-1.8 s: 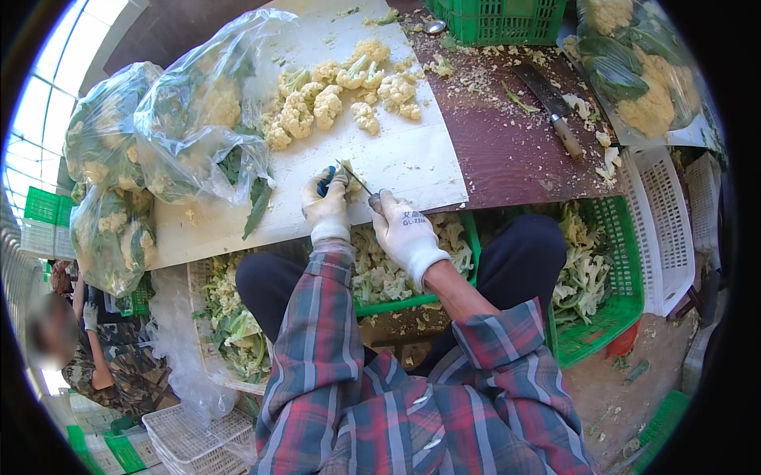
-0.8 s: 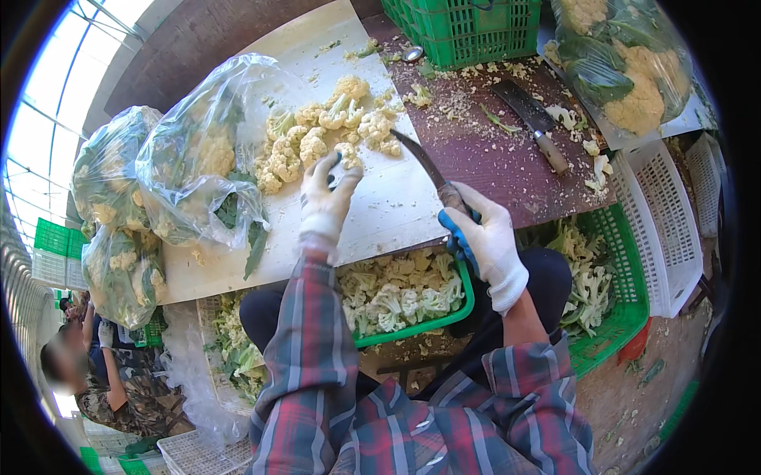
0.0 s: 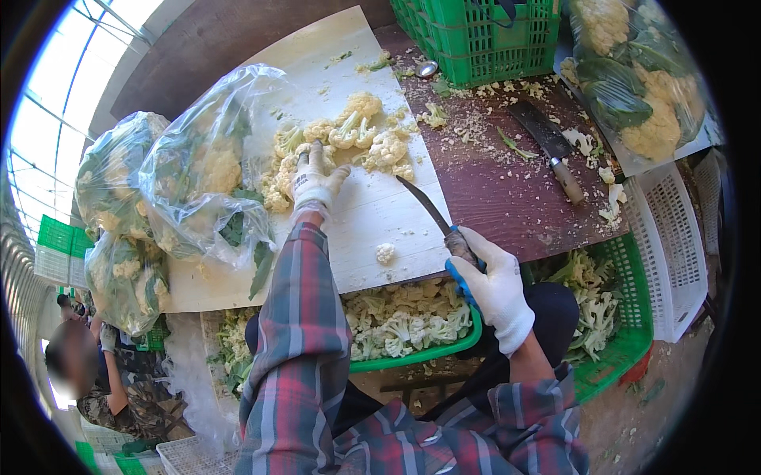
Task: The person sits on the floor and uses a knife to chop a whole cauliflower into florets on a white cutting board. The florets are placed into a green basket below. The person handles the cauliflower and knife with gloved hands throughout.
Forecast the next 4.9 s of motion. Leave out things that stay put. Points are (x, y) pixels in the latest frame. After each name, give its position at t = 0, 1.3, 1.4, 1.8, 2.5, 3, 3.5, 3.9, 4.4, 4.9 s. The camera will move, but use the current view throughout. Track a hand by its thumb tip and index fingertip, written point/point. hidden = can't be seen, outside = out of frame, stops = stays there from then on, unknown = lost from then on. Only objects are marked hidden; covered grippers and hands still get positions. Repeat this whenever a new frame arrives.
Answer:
curved knife with wooden handle: (446, 228) (371, 254) (371, 254) (368, 247) (381, 248) (377, 264) (383, 267) (417, 233) (340, 223) (439, 202)
oblong cauliflower piece: (319, 157) (349, 233) (350, 234) (351, 231) (361, 245) (367, 245) (364, 245) (393, 243) hidden hidden
small round cauliflower floret: (385, 253) (385, 253) (385, 253) (385, 253) (385, 253) (385, 253) (385, 253) (401, 255) (416, 258) (427, 259)
left hand: (340, 170)/(315, 145) (337, 240)/(326, 230) (336, 240)/(326, 230) (340, 243)/(325, 231) (355, 255)/(333, 231) (353, 256)/(340, 239) (343, 257)/(334, 248) (376, 236)/(367, 219) (121, 318)/(111, 246) (314, 182)/(277, 172)
right hand: (451, 262)/(456, 233) (380, 278)/(381, 257) (378, 277)/(380, 258) (375, 267)/(381, 253) (387, 273)/(393, 249) (385, 289)/(389, 264) (395, 287)/(397, 275) (427, 252)/(430, 239) (372, 282)/(370, 220) (440, 226)/(438, 210)

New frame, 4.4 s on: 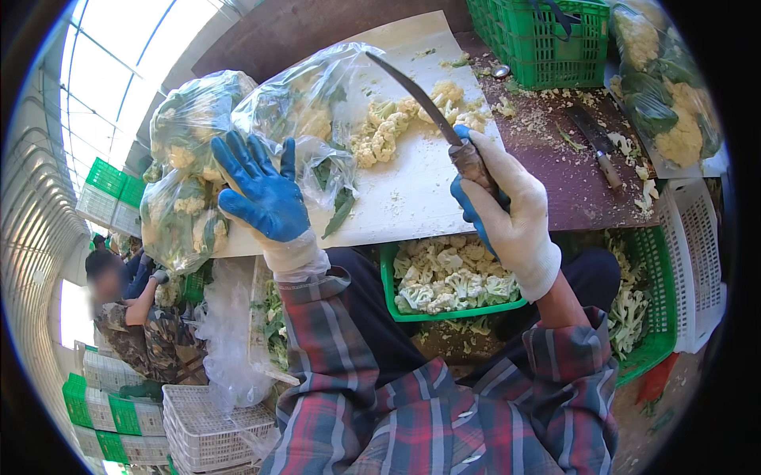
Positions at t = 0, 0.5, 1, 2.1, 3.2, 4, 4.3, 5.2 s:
curved knife with wooden handle: (451, 135) (504, 168) (481, 200) (444, 208) (435, 220) (437, 215) (437, 222) (486, 179)
large cauliflower cluster: (384, 141) (381, 139) (414, 178) (415, 201) (419, 203) (418, 215) (423, 210) (440, 220)
left hand: (217, 198)/(219, 144) (394, 151)/(360, 140) (415, 195)/(403, 164) (399, 183)/(388, 180) (393, 195)/(391, 187) (405, 215)/(394, 207) (411, 219)/(400, 208) (430, 206)/(407, 188)
right hand: (467, 184)/(471, 136) (504, 185)/(502, 176) (481, 222)/(484, 210) (450, 232)/(454, 211) (436, 235)/(442, 225) (443, 242)/(452, 213) (439, 248)/(447, 221) (483, 204)/(484, 199)

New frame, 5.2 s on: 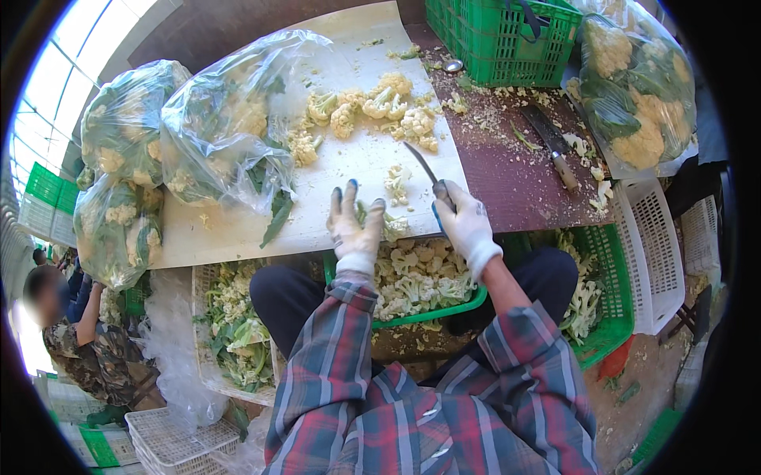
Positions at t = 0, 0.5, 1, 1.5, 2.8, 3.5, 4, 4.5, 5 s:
curved knife with wooden handle: (434, 179) (428, 199) (421, 204) (409, 200) (485, 166) (401, 212) (393, 215) (390, 218) (393, 225)
cauliflower piece with thin stalk: (303, 148) (305, 141) (297, 138) (300, 153) (425, 170) (374, 201) (377, 200) (371, 205) (380, 197)
left hand: (372, 208)/(346, 189) (325, 161)/(305, 144) (306, 157)/(293, 131) (317, 162)/(296, 151) (413, 176)/(405, 162) (363, 202)/(353, 196) (364, 205)/(357, 198) (355, 208)/(342, 201) (382, 192)/(376, 179)
right hand: (431, 206)/(430, 200) (437, 219)/(436, 208) (430, 225)/(430, 212) (425, 220)/(424, 212) (479, 178)/(488, 157) (409, 229)/(407, 223) (403, 233)/(402, 225) (400, 238)/(401, 227) (399, 245)/(401, 232)

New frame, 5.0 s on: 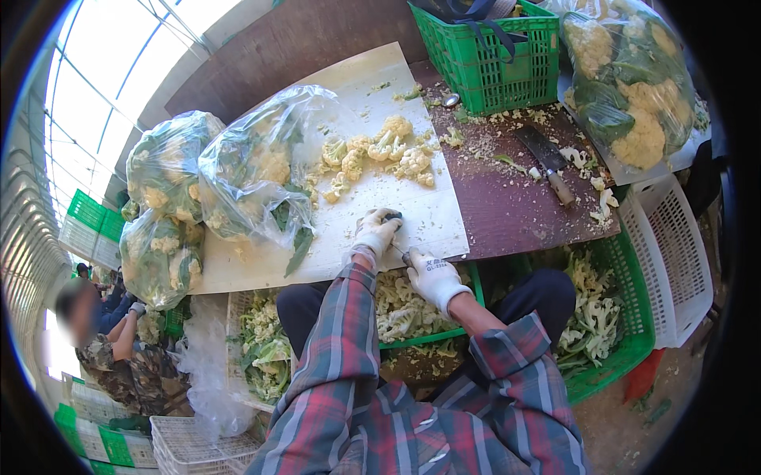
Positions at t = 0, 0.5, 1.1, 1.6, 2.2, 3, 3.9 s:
curved knife with wooden handle: (403, 253) (455, 209) (439, 228) (433, 234) (435, 225) (460, 199) (400, 242)
ragged cauliflower floret: (338, 186) (338, 186) (338, 186) (360, 201) (398, 240) hidden hidden
knobbly cauliflower cluster: (414, 162) (414, 162) (414, 162) (414, 162) (414, 162) (418, 156) (372, 231)
left hand: (396, 223)/(392, 212) (373, 217)/(362, 204) (320, 169)/(305, 164) (356, 213)/(351, 197) (351, 201)/(346, 195) (429, 167)/(412, 146) (353, 224)/(353, 221)
right hand: (408, 271)/(411, 259) (461, 234)/(468, 212) (448, 249)/(451, 227) (439, 251)/(442, 231) (439, 247)/(442, 234) (459, 222)/(461, 210) (405, 262)/(407, 247)

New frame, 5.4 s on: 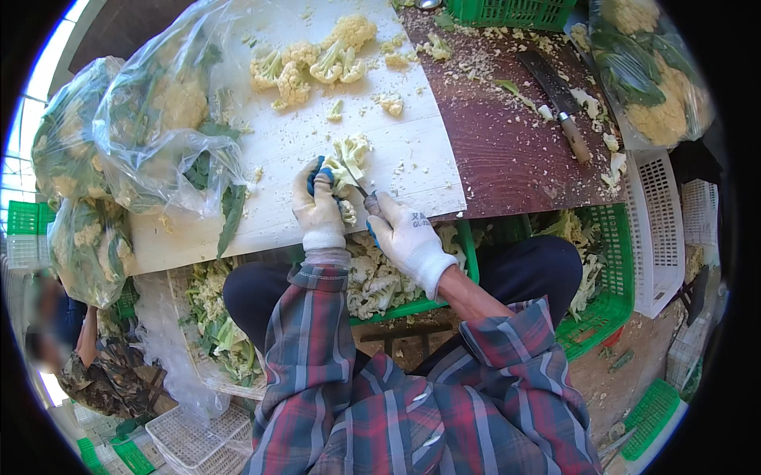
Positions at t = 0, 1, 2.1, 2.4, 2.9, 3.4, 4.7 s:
curved knife with wooden handle: (365, 195) (494, 138) (449, 152) (397, 161) (379, 133) (365, 146) (368, 196)
branched cauliflower cluster: (337, 65) (337, 65) (347, 84) (336, 134) (337, 176) (339, 187) (332, 176)
left hand: (317, 174)/(314, 163) (398, 277)/(404, 249) (340, 88)/(327, 75) (337, 133)/(313, 124) (334, 173)/(318, 162) (334, 187)/(329, 158) (306, 164)/(308, 160)
right hand: (374, 218)/(375, 205) (499, 169)/(486, 149) (454, 186)/(448, 162) (407, 185)/(407, 175) (370, 173)/(375, 152) (358, 180)/(363, 158) (375, 227)/(385, 202)

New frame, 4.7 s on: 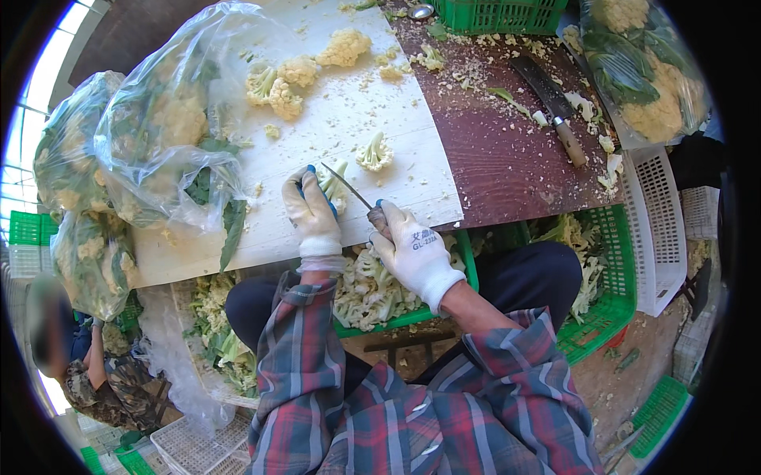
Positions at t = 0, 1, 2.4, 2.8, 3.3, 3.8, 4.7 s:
curved knife with wooden handle: (367, 207) (371, 173) (365, 204) (359, 195) (396, 195) (426, 182) (413, 261)
branched cauliflower cluster: (332, 188) (331, 195) (333, 188) (336, 185) (334, 205) (331, 207) (369, 266)
left hand: (306, 177)/(308, 173) (309, 189)/(304, 176) (319, 188)/(314, 178) (321, 185)/(317, 177) (320, 199)/(313, 182) (315, 195)/(310, 182) (370, 281)/(344, 257)
right hand: (375, 237)/(384, 212) (363, 200)/(370, 182) (375, 234)/(378, 207) (371, 222)/(379, 199) (401, 223)/(408, 211) (422, 215)/(433, 189) (431, 286)/(430, 263)

